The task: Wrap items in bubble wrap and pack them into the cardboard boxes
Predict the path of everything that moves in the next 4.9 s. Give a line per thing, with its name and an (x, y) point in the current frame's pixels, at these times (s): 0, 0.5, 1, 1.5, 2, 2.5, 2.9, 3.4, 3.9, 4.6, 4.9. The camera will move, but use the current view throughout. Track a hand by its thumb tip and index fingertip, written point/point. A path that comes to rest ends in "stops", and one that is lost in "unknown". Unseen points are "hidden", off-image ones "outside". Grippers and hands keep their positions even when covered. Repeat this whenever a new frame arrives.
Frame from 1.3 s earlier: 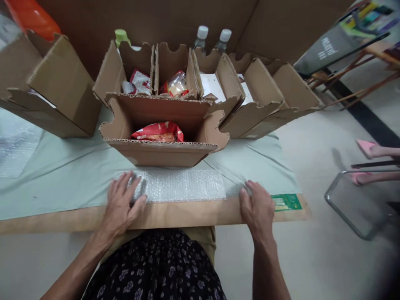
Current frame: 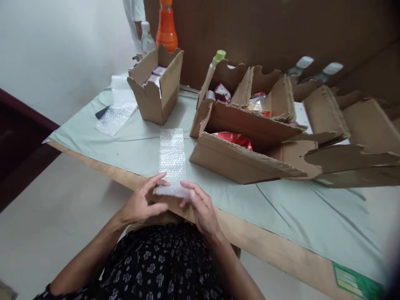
bubble wrap sheet: (172, 165) (171, 162) (171, 170) (171, 171) (171, 170) (165, 171) (177, 199) (318, 153) (263, 156) (297, 191) (242, 164)
cardboard box with red snack bags: (247, 150) (247, 150) (247, 150) (247, 150) (247, 150) (247, 150) (247, 150) (247, 150) (247, 150) (263, 189) (207, 159)
left hand: (162, 200)/(165, 175) (162, 177)/(160, 157) (159, 188)/(165, 180) (161, 192)/(165, 179) (164, 181)/(167, 171) (154, 174)/(151, 164) (172, 197)/(171, 190) (213, 164)/(224, 132) (217, 160)/(228, 135) (214, 198)/(210, 168) (180, 179)/(171, 154)
right hand: (189, 191)/(180, 183) (181, 193)/(171, 183) (181, 188)/(176, 181) (176, 189)/(170, 183) (179, 185)/(173, 177) (176, 182)/(170, 172) (181, 210)/(183, 192) (329, 161)/(326, 155) (259, 153)/(259, 148) (279, 216)/(276, 211) (242, 201)/(241, 188)

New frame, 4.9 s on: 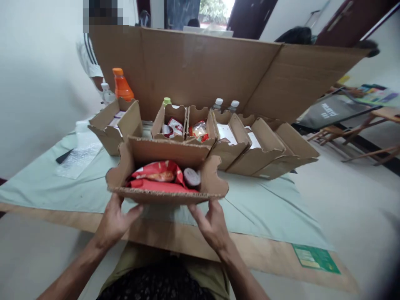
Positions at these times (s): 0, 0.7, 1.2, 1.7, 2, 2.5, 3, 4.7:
bubble wrap sheet: (191, 177) (139, 156) (135, 148) (132, 145) (137, 140) (151, 119) stops
cardboard box with red snack bags: (166, 179) (117, 178) (119, 169) (118, 164) (128, 154) (144, 132) stops
cardboard box with purple and white cartons: (117, 123) (117, 123) (117, 123) (117, 123) (117, 123) (117, 123) (117, 126) (198, 162)
left hand: (145, 204)/(136, 182) (119, 215)/(100, 200) (134, 218)/(111, 201) (134, 218)/(111, 200) (138, 205)/(120, 185) (154, 166)/(143, 148) (106, 134)/(108, 125) (148, 173)/(148, 164)
right hand: (195, 208)/(196, 197) (146, 164)/(153, 149) (146, 157)/(151, 143) (137, 165)/(142, 147) (153, 162)/(152, 155) (162, 161)/(159, 159) (161, 160)/(157, 161) (224, 171)/(218, 171)

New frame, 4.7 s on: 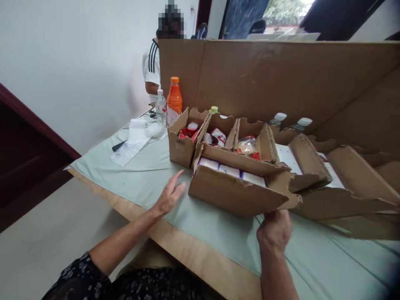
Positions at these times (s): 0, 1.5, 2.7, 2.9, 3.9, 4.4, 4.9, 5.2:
cardboard box with purple and white cartons: (241, 183) (231, 184) stops
bubble wrap sheet: (130, 149) (210, 241) (215, 234) (221, 241) (276, 211) (237, 173) stops
left hand: (182, 181)/(182, 170) (185, 246)/(195, 250) (197, 258)/(204, 234) (191, 233)/(193, 219) (204, 190)/(215, 183) (210, 163)/(208, 167) (213, 160)/(214, 161) (192, 177)/(186, 161)
right hand: (274, 204)/(264, 200) (250, 258)/(246, 242) (240, 268)/(242, 249) (262, 269)/(261, 257) (339, 249)/(320, 239) (275, 182)/(268, 186) (291, 182)/(280, 183) (288, 214)/(289, 195)

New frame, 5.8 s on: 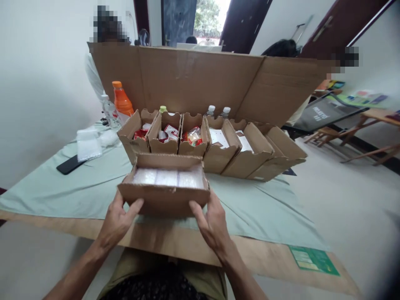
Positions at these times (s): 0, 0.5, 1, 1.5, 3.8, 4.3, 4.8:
cardboard box with purple and white cartons: (168, 187) (171, 197) (128, 187) (66, 186) (150, 157) stops
bubble wrap sheet: (169, 177) (172, 193) (130, 179) (71, 176) hidden hidden hidden
left hand: (141, 196)/(130, 176) (149, 218)/(135, 190) (112, 217)/(79, 188) (69, 207)/(32, 198) (137, 197)/(141, 184) (141, 194)/(139, 188) (201, 209)/(194, 196)
right hand: (193, 201)/(200, 179) (208, 221)/(218, 197) (163, 192)/(166, 175) (131, 190)/(138, 170) (262, 156)/(269, 159) (265, 159)/(273, 162) (260, 195)/(252, 195)

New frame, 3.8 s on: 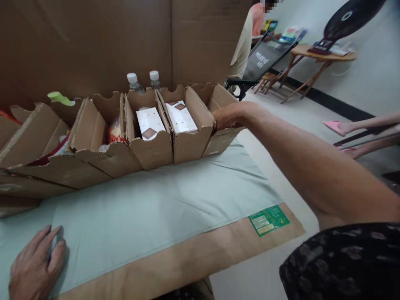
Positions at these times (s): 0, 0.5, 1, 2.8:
left hand: (63, 241)/(61, 222) (61, 239)/(61, 229) (126, 244)/(129, 215) (101, 240)/(90, 213)
right hand: (206, 125)/(215, 126) (209, 127)/(220, 127) (185, 206)/(180, 204) (138, 235)/(136, 231)

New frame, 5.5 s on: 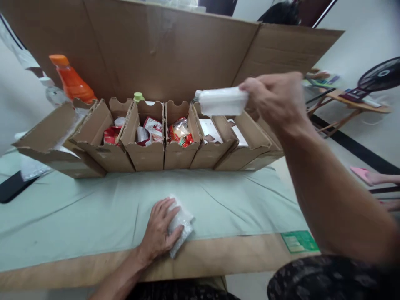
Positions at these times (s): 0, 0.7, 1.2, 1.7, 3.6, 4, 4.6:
bubble wrap sheet: (119, 122) (119, 122) (119, 122) (119, 122) hidden (166, 186) (161, 193)
left hand: (178, 225)/(180, 210) (180, 231)/(181, 215) (175, 223)/(174, 204) (173, 231)/(178, 213) (182, 228)/(174, 205) (181, 230)/(178, 214) (184, 227)/(178, 215)

